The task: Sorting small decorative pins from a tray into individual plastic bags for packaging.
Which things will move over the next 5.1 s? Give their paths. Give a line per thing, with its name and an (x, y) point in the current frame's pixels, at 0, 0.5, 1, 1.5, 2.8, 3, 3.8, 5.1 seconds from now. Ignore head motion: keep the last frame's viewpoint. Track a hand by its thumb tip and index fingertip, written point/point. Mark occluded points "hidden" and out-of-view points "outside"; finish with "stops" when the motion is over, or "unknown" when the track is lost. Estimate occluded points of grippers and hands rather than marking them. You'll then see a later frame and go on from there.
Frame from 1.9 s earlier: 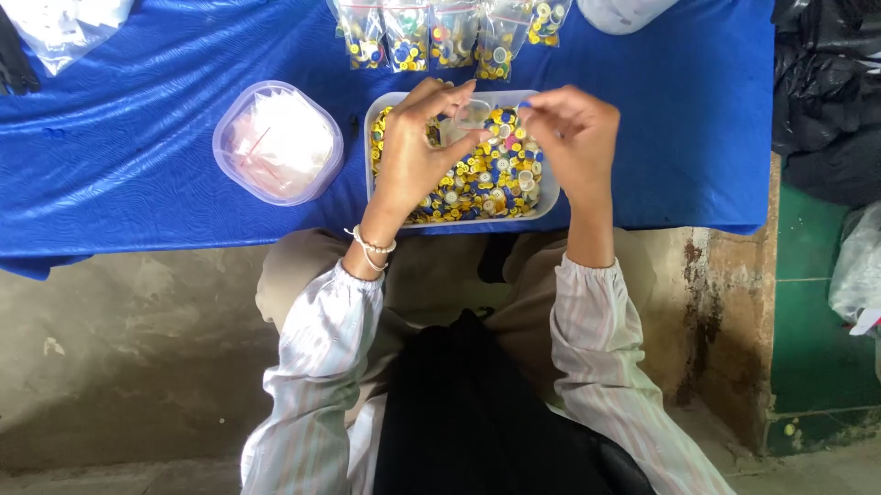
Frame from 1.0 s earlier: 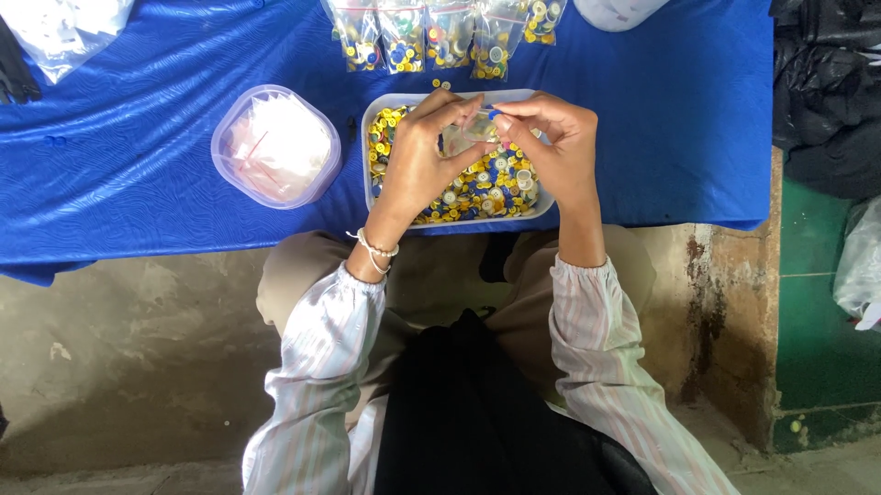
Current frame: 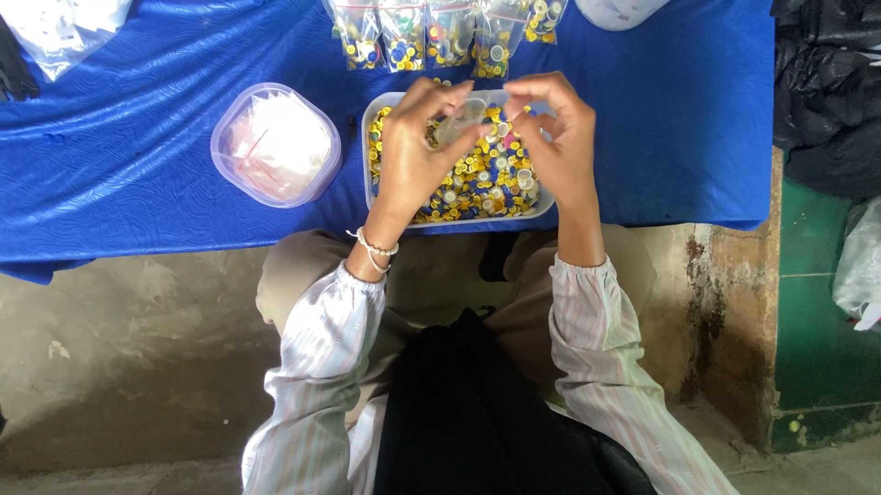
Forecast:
small clear zip bag: (461, 120) (485, 98) (486, 133) (496, 112) (540, 5) (535, 5) (528, 10) outside
small clear zip bag: hidden hidden hidden hidden hidden hidden (272, 136) (479, 62)
left hand: (486, 126)/(470, 87) (470, 110)/(478, 98) (491, 133)/(503, 129) (488, 148)/(470, 111) (262, 159)/(249, 143) (266, 154)/(253, 138) (265, 146)/(256, 120) (433, 66)/(441, 68)
right hand: (509, 103)/(505, 91) (483, 127)/(474, 119) (491, 120)/(494, 118) (503, 100)/(504, 107) (534, 18)/(542, 10) (526, 27)/outside (518, 18)/(536, 12) (483, 64)/(490, 46)

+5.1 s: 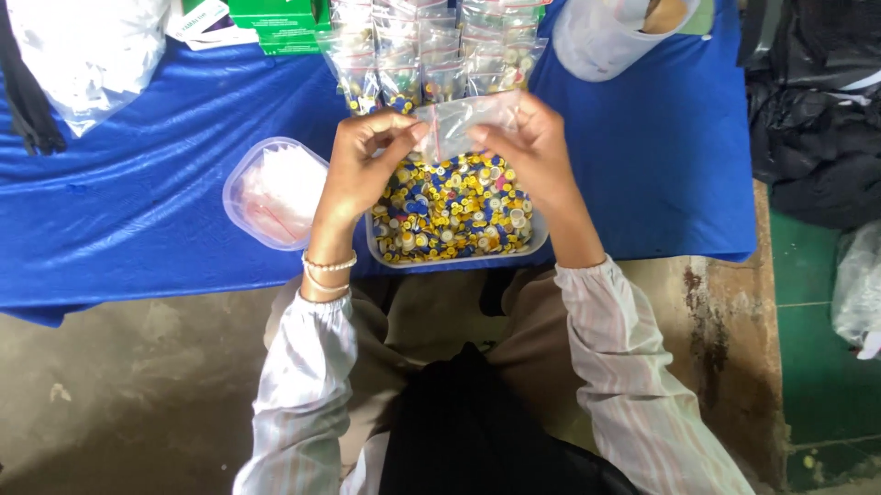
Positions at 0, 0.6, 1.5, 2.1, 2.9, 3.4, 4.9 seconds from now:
small clear zip bag: (467, 125) (451, 151) (443, 121) (451, 123) (427, 138) (443, 165) (437, 132)
left hand: (425, 130)/(432, 132) (433, 149)/(443, 144) (421, 130)/(421, 144) (429, 140)/(428, 108) (439, 135)/(424, 107) (448, 147)/(439, 96) (450, 161)/(451, 84)
right hand: (471, 127)/(476, 111) (477, 135)/(471, 131) (470, 127)/(475, 121) (461, 135)/(472, 125) (441, 156)/(454, 112) (456, 148)/(448, 135) (460, 145)/(458, 138)

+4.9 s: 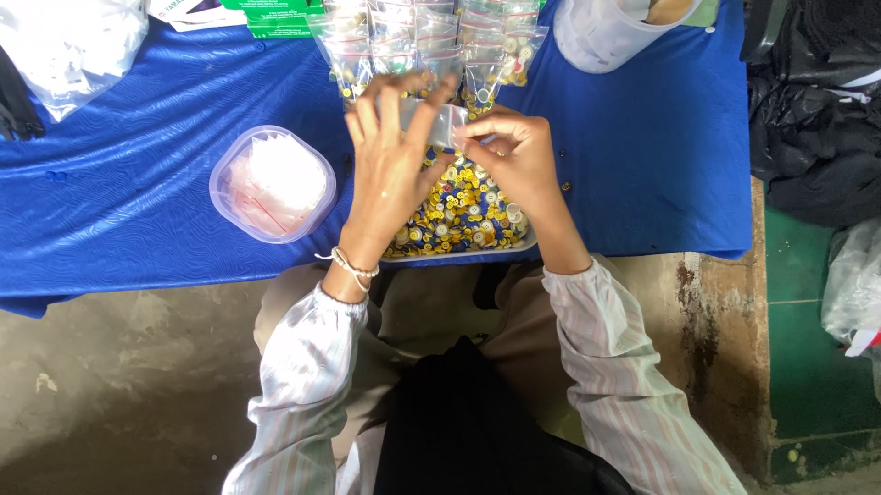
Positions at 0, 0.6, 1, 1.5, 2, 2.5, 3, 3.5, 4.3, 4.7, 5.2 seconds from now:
small clear zip bag: (432, 124) (435, 136) (441, 138) (397, 107) (405, 112) (422, 139) (434, 148) (418, 124) (420, 127) (434, 146) (437, 151)
blue round pin: hidden hidden hidden hidden (420, 200) (482, 119) (457, 136) hidden hidden hidden hidden
yellow round pin: hidden hidden hidden hidden hidden hidden hidden hidden (421, 203) (475, 139) (471, 141)
left hand: (445, 154)/(447, 74) (423, 146)/(419, 95) (468, 147)/(450, 102) (424, 113)/(388, 69) (433, 127)/(401, 76) (439, 157)/(426, 109) (451, 166)/(442, 127) (433, 146)/(416, 98) (437, 147)/(417, 95) (447, 165)/(439, 114) (452, 166)/(447, 122)
right hand: (456, 138)/(454, 131) (453, 143)/(456, 131) (449, 140)/(455, 138) (441, 172)/(439, 181) (412, 203)/(412, 207) (472, 123)/(468, 109) (447, 149)/(452, 117) (452, 170)/(454, 188) (419, 213)/(452, 211) (463, 149)/(464, 142) (461, 150)/(459, 130)

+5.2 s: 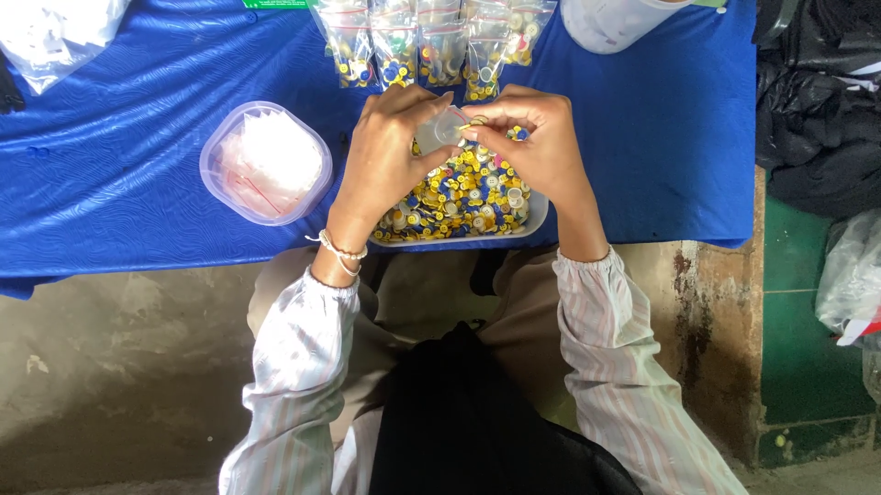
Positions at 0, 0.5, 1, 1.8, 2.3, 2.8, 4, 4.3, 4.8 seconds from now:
small clear zip bag: (440, 131) (441, 131) (438, 122) (425, 110) (423, 109) (435, 124) (448, 132) stops
yellow round pin: hidden hidden hidden hidden (430, 161) (465, 113) hidden hidden hidden
left hand: (455, 147)/(451, 100) (457, 150)/(450, 108) (449, 145)/(446, 96) (437, 128)/(425, 79) (437, 127)/(423, 76) (448, 142)/(442, 90) (464, 151)/(458, 104) stops
right hand: (466, 130)/(464, 109) (459, 135)/(460, 93) (473, 107)/(478, 105) (418, 208)/(430, 210) (429, 160)/(426, 158) (465, 115)/(465, 105) (466, 113)/(480, 110) (467, 110)/(474, 106) (475, 99)/(478, 103)

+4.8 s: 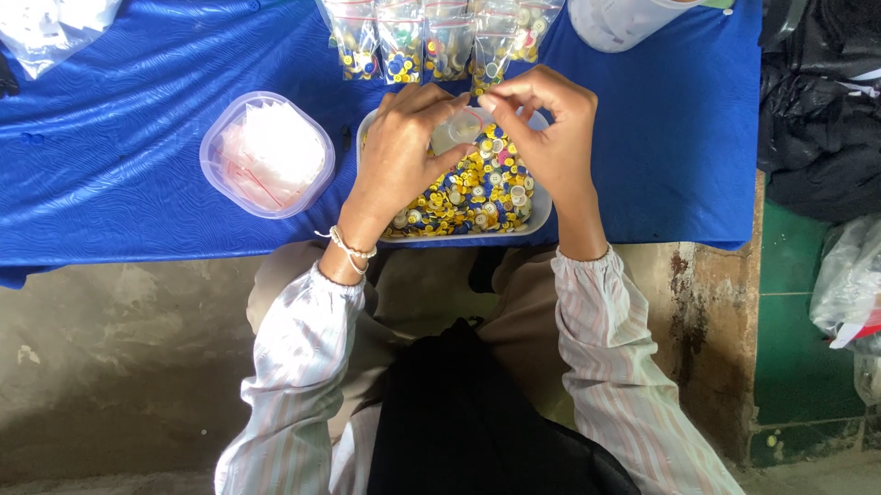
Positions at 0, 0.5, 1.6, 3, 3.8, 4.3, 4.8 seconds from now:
small clear zip bag: (457, 128) (427, 100) (436, 108) (456, 128) (465, 133) stops
left hand: (471, 148)/(466, 100) (442, 118)/(428, 66) (448, 128)/(439, 77) (468, 145)/(464, 100) (478, 155)/(477, 112) stops
right hand: (484, 94)/(487, 98) (449, 160)/(454, 158) (469, 130)/(467, 130) (473, 122)/(481, 107) (488, 111)/(490, 105) (481, 119)/(487, 114) (507, 115)/(489, 111)

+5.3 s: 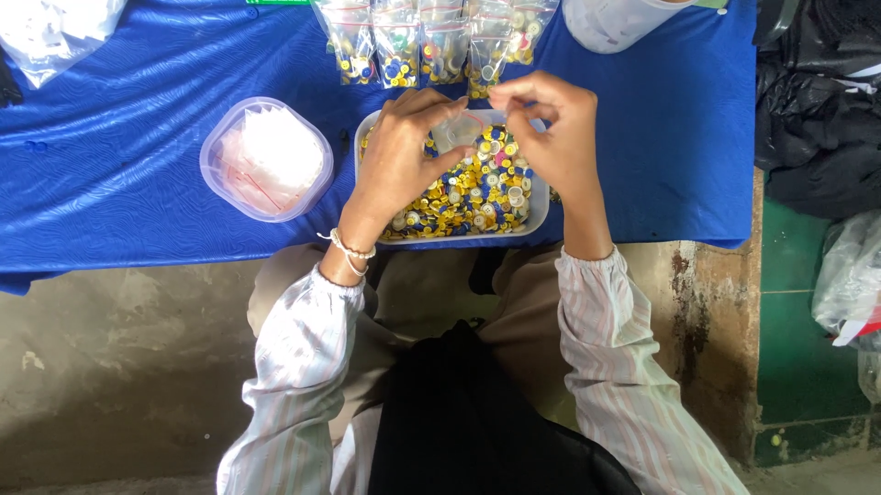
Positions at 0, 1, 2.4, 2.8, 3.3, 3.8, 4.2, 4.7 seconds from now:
small clear zip bag: (456, 129) (438, 113) (458, 130) (469, 139) (445, 112) (431, 104) (432, 102) (443, 119)
white round pin: hidden (456, 137) (475, 126) hidden hidden hidden hidden hidden
yellow round pin: hidden hidden hidden hidden hidden hidden (440, 152) (518, 105)
left hand: (473, 149)/(467, 104) (452, 134)/(443, 84) (476, 147)/(470, 106) (482, 156)/(473, 128) (459, 126)/(446, 83) (452, 112)/(434, 83) (454, 113)/(434, 79) (459, 136)/(450, 92)
right hand: (515, 99)/(490, 91) (463, 135)/(460, 143) (468, 122)/(476, 112) (466, 108)/(474, 102) (474, 137)/(469, 138) (431, 167)/(432, 125) (434, 161)/(444, 161) (495, 112)/(497, 99)

